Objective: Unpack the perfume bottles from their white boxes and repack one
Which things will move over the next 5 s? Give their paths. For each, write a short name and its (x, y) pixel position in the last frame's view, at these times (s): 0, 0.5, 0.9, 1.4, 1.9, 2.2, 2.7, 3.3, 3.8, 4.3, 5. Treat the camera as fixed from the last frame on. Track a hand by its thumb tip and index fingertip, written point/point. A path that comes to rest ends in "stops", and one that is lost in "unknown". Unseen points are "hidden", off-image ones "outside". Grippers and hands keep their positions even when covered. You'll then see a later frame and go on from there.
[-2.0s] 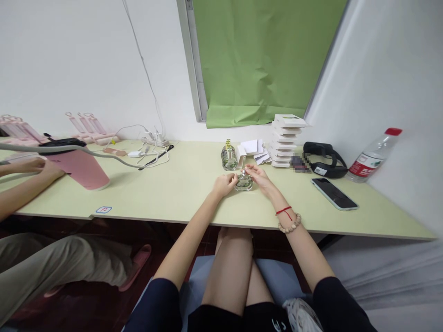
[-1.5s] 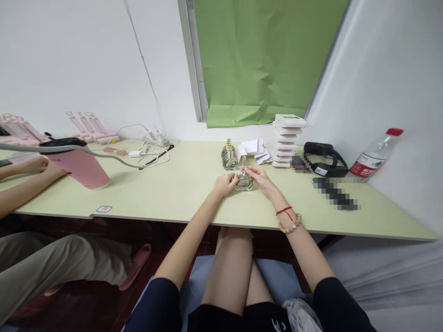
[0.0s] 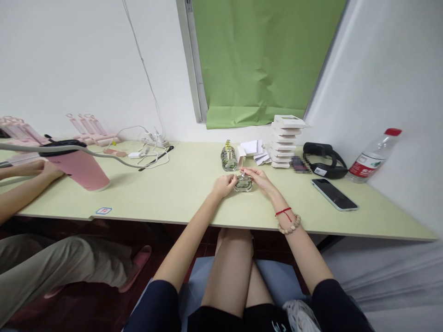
small silver spray nozzle: (242, 172) (242, 174) (241, 173) (241, 174) (241, 174) (242, 204) (242, 204) (236, 223) (244, 194) (240, 171) (240, 179)
left hand: (236, 177)/(234, 184) (236, 177)/(235, 185) (235, 177)/(235, 184) (235, 177)/(234, 185) (234, 175)/(233, 187) (234, 175)/(232, 187) (234, 174)/(233, 187) (234, 175)/(232, 187) (235, 176)/(233, 182) (243, 186)/(237, 184) (243, 186)/(240, 186)
right hand: (244, 171)/(240, 169) (243, 174)/(240, 170) (243, 174)/(240, 170) (242, 176)/(240, 170) (247, 169)/(241, 168) (244, 174)/(241, 172) (247, 173)/(244, 173) (229, 232)/(229, 228) (244, 198)/(242, 197) (242, 170)/(240, 168) (242, 175)/(239, 173)

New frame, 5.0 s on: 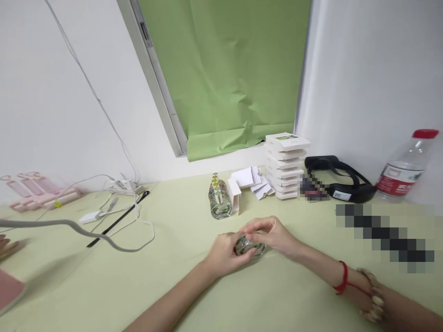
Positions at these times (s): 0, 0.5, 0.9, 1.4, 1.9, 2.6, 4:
left hand: (253, 249)/(248, 244) (256, 255)/(248, 252) (256, 255)/(250, 250) (257, 255)/(250, 250) (257, 255)/(249, 251) (257, 256)/(247, 252) (257, 257)/(251, 235)
right hand: (248, 238)/(243, 232) (253, 233)/(243, 230) (253, 239)/(251, 234) (255, 232)/(250, 230) (254, 235)/(249, 227) (254, 232)/(246, 224) (251, 230)/(241, 233)

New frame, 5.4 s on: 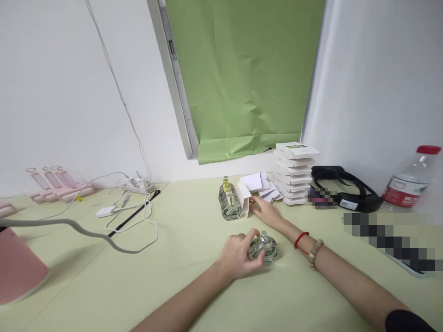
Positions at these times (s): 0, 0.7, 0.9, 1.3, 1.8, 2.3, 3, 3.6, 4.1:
clear glass perfume bottle: (263, 248) (255, 228) (254, 230) (255, 230) (256, 229) (256, 229) (253, 230) (241, 220) (234, 214)
small silver spray nozzle: (264, 234) (254, 215) (253, 217) (253, 217) hidden hidden hidden hidden hidden
shiny silver perfume cap: (252, 200) (263, 200) (259, 203) (259, 207) (260, 205) (255, 211) (253, 218) (241, 210) (234, 204)
left hand: (261, 252)/(259, 240) (249, 232)/(247, 223) (250, 232)/(249, 222) (254, 236)/(251, 227) (254, 239)/(259, 218) (254, 240)/(261, 224) (255, 236)/(247, 212) (242, 226)/(239, 215) (238, 220)/(224, 198)
right hand: (253, 207)/(249, 200) (264, 197)/(258, 195) (263, 202)/(256, 196) (264, 207)/(257, 199) (265, 204)/(260, 199) (260, 210)/(252, 201) (255, 215)/(250, 216) (249, 224)/(243, 201) (249, 227)/(242, 205)

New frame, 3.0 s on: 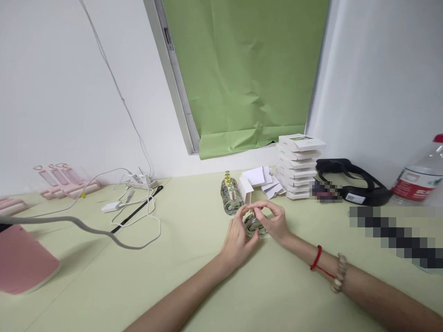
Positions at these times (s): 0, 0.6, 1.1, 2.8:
clear glass perfume bottle: (255, 224) (242, 214) (235, 208) (227, 211)
shiny silver perfume cap: (254, 212) (242, 205) (235, 199) (225, 200)
left hand: (256, 231)/(249, 207) (244, 220)/(241, 209) (240, 214)/(225, 193) (212, 181)/(220, 181)
right hand: (256, 209)/(252, 210) (250, 218)/(244, 196) (251, 222)/(243, 200) (224, 223)/(232, 191)

